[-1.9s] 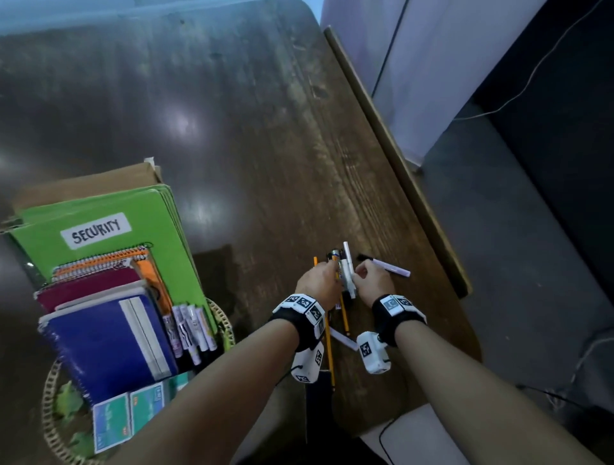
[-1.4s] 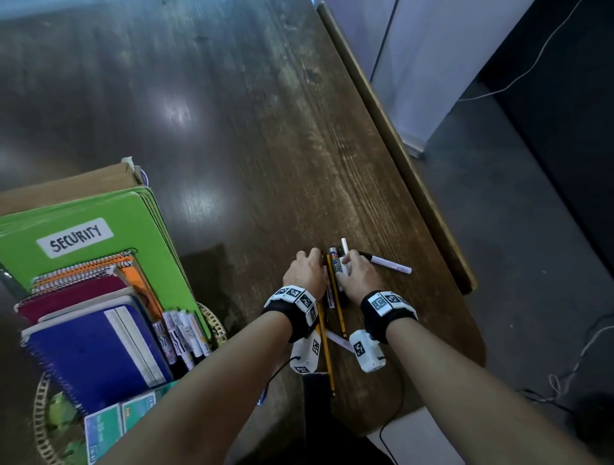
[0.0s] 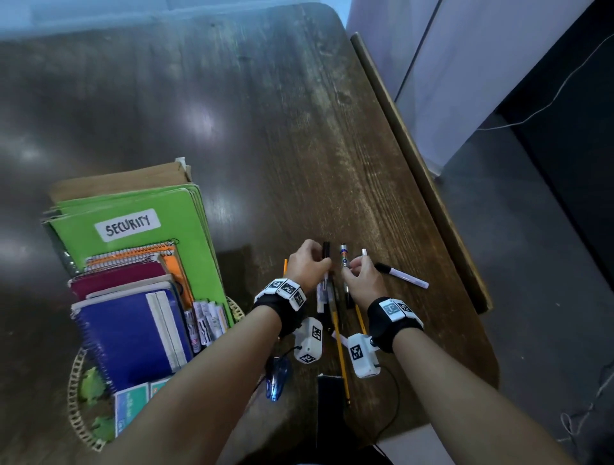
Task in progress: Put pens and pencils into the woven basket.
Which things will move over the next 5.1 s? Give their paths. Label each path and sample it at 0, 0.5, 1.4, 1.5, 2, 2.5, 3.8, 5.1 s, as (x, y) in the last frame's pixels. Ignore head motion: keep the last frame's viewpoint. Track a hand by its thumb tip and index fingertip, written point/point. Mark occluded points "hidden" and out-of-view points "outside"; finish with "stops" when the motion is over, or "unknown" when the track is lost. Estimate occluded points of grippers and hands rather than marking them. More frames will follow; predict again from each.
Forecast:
white marker with black cap: hidden (362, 283) (362, 283) (362, 283) (362, 283) (362, 283) (356, 278) (223, 327)
lavender labeled marker: (322, 277) (243, 270) (189, 326) (194, 329) (205, 328) (204, 328) (204, 328) hidden
gray-green marker with black cap: (345, 274) (265, 288) (207, 328) (213, 329) (217, 335) stops
lavender marker with black cap: hidden hidden (312, 297) (312, 297) (312, 297) (312, 297) (316, 283) (210, 330)
left hand: (328, 259)/(324, 252) (248, 285)/(248, 275) (199, 333)/(188, 339) (207, 333)/(197, 341) (215, 334)/(210, 327) (267, 309)/(255, 319) (319, 294)/(313, 288) (218, 336)/(210, 327)
right hand: (343, 267)/(349, 264) (265, 277)/(265, 274) (206, 327)/(210, 322) (211, 327)/(219, 320) (217, 330)/(226, 317) (297, 301)/(294, 305) (361, 284)/(365, 286) (218, 336)/(225, 330)

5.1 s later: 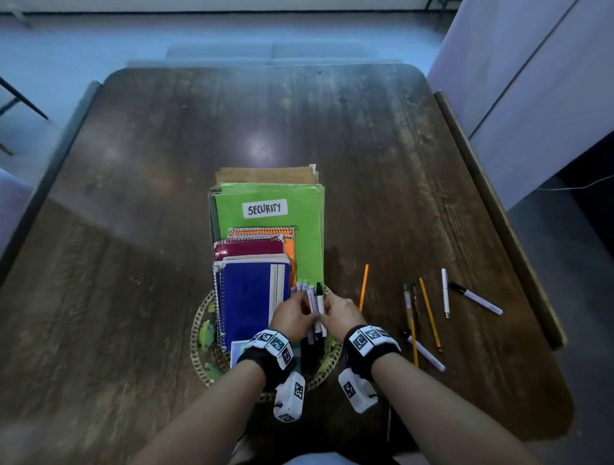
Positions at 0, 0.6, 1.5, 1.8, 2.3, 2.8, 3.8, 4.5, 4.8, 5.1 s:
lavender marker with black cap: (313, 307) (320, 310) (332, 315) (332, 315) (332, 315) (332, 315) hidden hidden hidden hidden
lavender marker with black cap: (477, 299) (477, 299) (477, 299) (468, 306) (457, 327) (456, 319) (313, 312) (319, 318) stops
lavender marker with black cap: (424, 352) (424, 352) (424, 352) (433, 363) (432, 361) (428, 316) (304, 311) (311, 320) (309, 317) (308, 313)
yellow pencil with eraser: (414, 348) (414, 348) (414, 348) (414, 348) (414, 348) (414, 348) (414, 348) (414, 348) (414, 348) (410, 362)
left hand: (319, 313)/(310, 305) (329, 304)/(322, 303) (440, 333)/(438, 334) (443, 361)/(437, 352) (442, 360)/(434, 349) (431, 318)/(427, 316) (303, 311)/(300, 305) (307, 310)/(304, 308) (360, 309)/(359, 310) (376, 312)/(379, 312)
right hand: (319, 312)/(324, 309) (345, 307)/(344, 309) (480, 307)/(477, 294) (472, 313)/(473, 305) (461, 328)/(466, 329) (457, 317)/(452, 303) (309, 316)/(317, 327) (339, 317)/(339, 322) (407, 331)/(406, 335) (407, 353)/(412, 354)

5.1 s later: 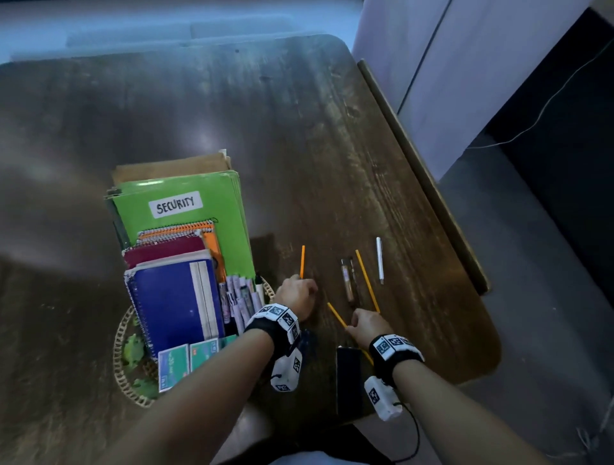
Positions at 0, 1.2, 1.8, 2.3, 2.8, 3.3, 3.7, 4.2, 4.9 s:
orange pencil: (301, 274) (282, 260) (220, 296) (219, 298) (227, 287) stops
yellow pencil with eraser: (351, 334) (288, 261) (218, 298) (218, 299) (229, 287) stops
yellow pencil with eraser: (368, 282) (368, 282) (368, 282) (368, 282) (368, 282) (368, 282) (367, 278) (367, 274) (259, 277)
dark pencil: (354, 282) (354, 282) (354, 282) (354, 282) (354, 282) (354, 282) (354, 282) (359, 269) (254, 272)
left hand: (312, 292)/(317, 291) (286, 267)/(281, 275) (216, 297)/(214, 301) (219, 300)/(214, 308) (240, 284)/(234, 300) (341, 274)/(335, 281) (362, 283)/(354, 284) (361, 277)/(358, 282) (258, 287)/(253, 288)
right hand: (347, 326)/(353, 326) (285, 252)/(284, 251) (215, 288)/(216, 285) (221, 289)/(225, 286) (248, 278)/(250, 271) (361, 269)/(360, 271) (370, 289)/(376, 291) (370, 285)/(372, 289) (261, 290)/(261, 292)

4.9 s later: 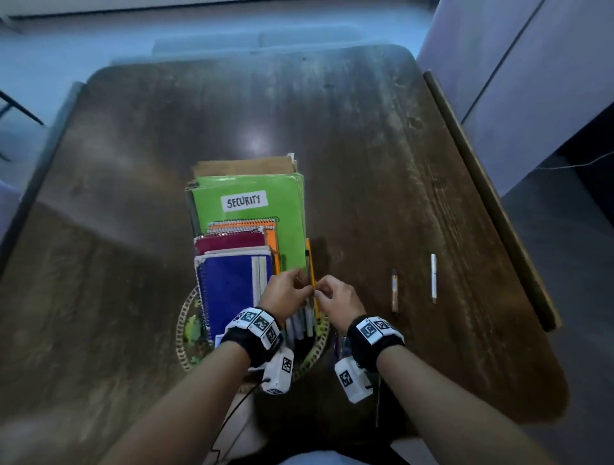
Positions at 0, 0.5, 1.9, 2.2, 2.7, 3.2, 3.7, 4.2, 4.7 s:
thin white pen: (434, 278) (434, 278) (434, 278) (432, 271) (420, 279) (346, 265) (299, 298) (296, 307) hidden
yellow pencil with eraser: (313, 278) (278, 292) stops
dark pencil: (308, 273) (275, 290) hidden hidden hidden hidden hidden hidden hidden
brown pen with dark cap: (394, 290) (394, 290) (394, 290) (396, 287) (400, 280) (341, 263) (283, 304) hidden hidden
left hand: (312, 288)/(308, 288) (273, 302)/(270, 302) (393, 286)/(389, 287) (406, 286)/(397, 274) (400, 283)/(399, 275) (341, 265)/(345, 243) (295, 296)/(294, 279) (290, 301)/(287, 284) (335, 310)/(332, 307)
right hand: (315, 292)/(314, 294) (279, 302)/(277, 302) (429, 280)/(429, 279) (425, 285)/(430, 275) (423, 289)/(423, 274) (342, 268)/(343, 267) (301, 304)/(300, 306) (315, 307)/(314, 311) (356, 317)/(354, 319)

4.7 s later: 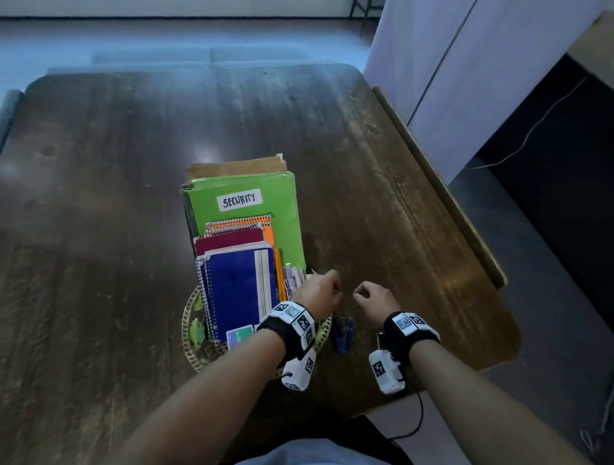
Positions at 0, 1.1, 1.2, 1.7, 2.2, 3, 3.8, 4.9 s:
translucent blue stapler: (342, 334) (358, 289) (356, 282) (303, 288) (253, 333) hidden (252, 339) (252, 339)
flat black rectangular case: (394, 360) (394, 360) (394, 360) (394, 360) (394, 360) hidden (395, 362) (380, 327)
left hand: (339, 289)/(336, 287) (362, 299)/(357, 285) (358, 291)/(356, 277) (302, 299)/(299, 282) (244, 347)/(243, 327) (288, 331)/(285, 306) (394, 349)/(392, 329) (368, 334)/(365, 313)
right hand: (356, 294)/(354, 297) (369, 291)/(370, 287) (368, 284)/(368, 277) (310, 304)/(305, 281) (260, 351)/(257, 322) (291, 344)/(287, 295) (392, 360)/(393, 331) (395, 336)/(389, 315)

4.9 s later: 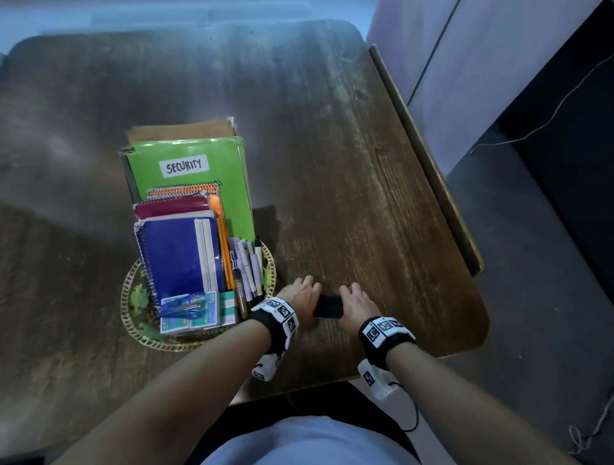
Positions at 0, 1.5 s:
flat black rectangular case: (328, 306) (175, 285)
left hand: (313, 312)/(314, 290) (164, 279)/(169, 274)
right hand: (341, 315)/(340, 294) (207, 274)/(206, 273)

